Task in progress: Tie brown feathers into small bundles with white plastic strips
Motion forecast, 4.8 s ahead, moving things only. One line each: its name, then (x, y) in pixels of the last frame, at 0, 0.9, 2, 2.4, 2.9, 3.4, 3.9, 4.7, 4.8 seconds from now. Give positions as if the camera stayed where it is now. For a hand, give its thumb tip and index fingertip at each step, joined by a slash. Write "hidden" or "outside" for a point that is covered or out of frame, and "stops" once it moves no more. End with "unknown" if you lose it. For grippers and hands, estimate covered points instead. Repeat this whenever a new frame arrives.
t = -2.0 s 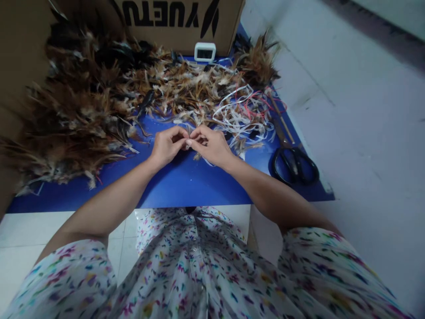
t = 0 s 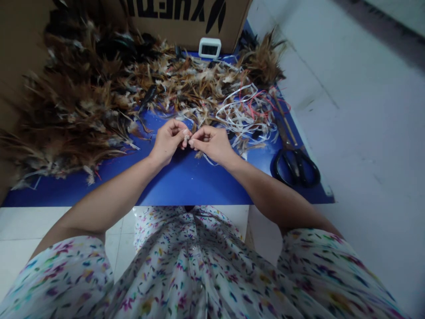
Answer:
left hand: (193, 128)/(184, 130) (197, 140)/(183, 134) (198, 143)/(191, 134) (198, 141)/(188, 139) (200, 139)/(188, 137) (199, 136)/(186, 135) stops
right hand: (187, 142)/(193, 141) (191, 138)/(196, 138) (190, 141)/(196, 142) (192, 138)/(197, 141) (193, 133)/(197, 138) (193, 132)/(196, 135) (193, 142)/(189, 146) (192, 137)/(193, 136) (194, 137)/(192, 138)

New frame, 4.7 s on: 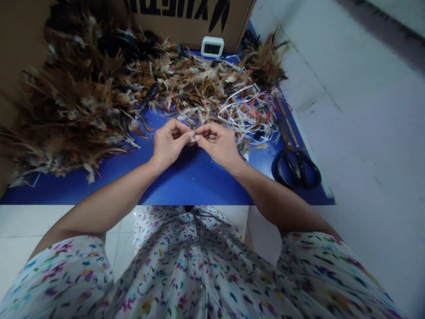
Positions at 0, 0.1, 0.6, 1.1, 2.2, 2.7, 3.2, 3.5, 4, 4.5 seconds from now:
small brown feather bundle: (193, 140) (193, 140) (194, 141) (196, 140) (195, 142) (193, 136) (195, 146) (197, 149) (192, 150) (193, 148)
right hand: (194, 137)/(195, 135) (196, 137)/(194, 137) (200, 136)/(197, 140) (198, 137)/(198, 138) (198, 137)/(196, 140) (197, 139)/(191, 141) (193, 138)/(203, 133) (193, 139)/(203, 131) (191, 136)/(198, 136) (191, 136)/(195, 138)

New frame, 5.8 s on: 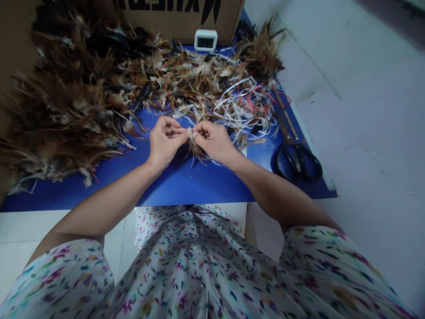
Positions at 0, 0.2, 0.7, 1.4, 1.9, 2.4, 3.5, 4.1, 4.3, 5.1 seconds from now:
small brown feather bundle: (193, 146) (194, 146) (199, 146) (199, 144) (202, 146) (168, 98) (23, 127) hidden hidden hidden
white plastic strip: (212, 159) (212, 160) (212, 159) (211, 158) (215, 158) (207, 141) (203, 152) (207, 152) (212, 143) (188, 127)
left hand: (195, 132)/(175, 127) (195, 132)/(175, 127) (188, 131)/(173, 125) (189, 128)/(171, 124) (192, 136)/(191, 122) (173, 110)/(168, 119) (25, 146)/(9, 139) (190, 138)/(193, 133) (206, 142)/(212, 138) (201, 136)/(197, 118)
right hand: (191, 133)/(192, 137) (193, 133)/(194, 136) (201, 130)/(197, 132) (200, 130)/(198, 132) (196, 132)/(201, 134) (201, 120)/(202, 123) (197, 139)/(195, 138) (209, 169)/(209, 151) (222, 159)/(218, 159) (195, 125)/(195, 130)

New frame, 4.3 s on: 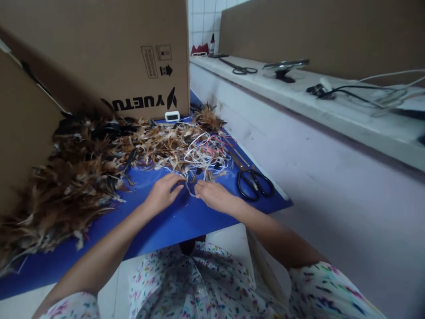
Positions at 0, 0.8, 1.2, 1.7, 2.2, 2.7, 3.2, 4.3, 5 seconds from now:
white plastic strip: (189, 184) (166, 177) (167, 173) (163, 172) (168, 170) (168, 165) (184, 154) hidden hidden
left hand: (182, 185)/(186, 181) (176, 181)/(173, 169) (168, 173)/(171, 170) (158, 166)/(158, 168) (153, 163)/(153, 169) (149, 161)/(150, 167) (154, 163)/(154, 168) (187, 196)/(188, 183) (186, 197)/(192, 191)
right hand: (199, 195)/(197, 195) (170, 176)/(170, 179) (171, 178)/(170, 180) (172, 177)/(170, 177) (179, 167)/(178, 168) (186, 158)/(185, 157) (202, 144)/(203, 143) (183, 158)/(181, 156) (179, 162)/(177, 164)

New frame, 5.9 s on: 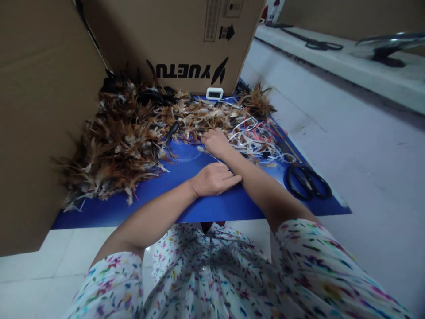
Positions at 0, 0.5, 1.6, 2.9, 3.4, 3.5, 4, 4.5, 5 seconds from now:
small bunch of brown feathers: hidden (219, 154) (195, 127) (202, 151) (203, 154) (203, 154) (204, 152) (204, 151) (198, 140)
left hand: (234, 182)/(241, 181) (215, 153)/(219, 153) (200, 131)/(195, 138) (205, 145)/(199, 149) (204, 146)/(200, 150) (203, 146)/(200, 149) (204, 149)/(203, 154) (205, 152)/(205, 156) (203, 143)/(198, 149)
right hand: (203, 141)/(202, 144) (214, 138)/(216, 139) (215, 147)/(213, 148) (209, 150)/(209, 148) (211, 147)/(208, 144) (212, 148)/(208, 145) (211, 149)/(203, 143) (209, 149)/(203, 147) (211, 145)/(209, 144)

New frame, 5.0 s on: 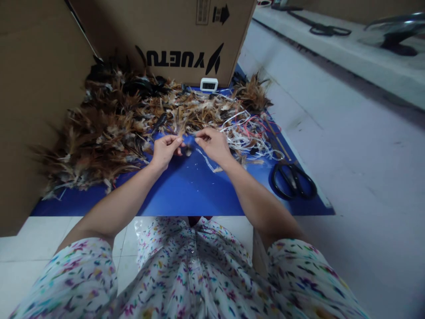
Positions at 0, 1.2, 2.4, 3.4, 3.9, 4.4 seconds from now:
small bunch of brown feathers: (181, 134) (173, 125) (186, 148) (218, 186) stops
left hand: (186, 137)/(182, 143) (181, 134)/(177, 139) (188, 145)/(187, 150) (204, 172)/(206, 171) unknown
right hand: (196, 139)/(194, 138) (196, 138)/(198, 139) (189, 143)/(187, 142) (179, 153)/(175, 151) unknown

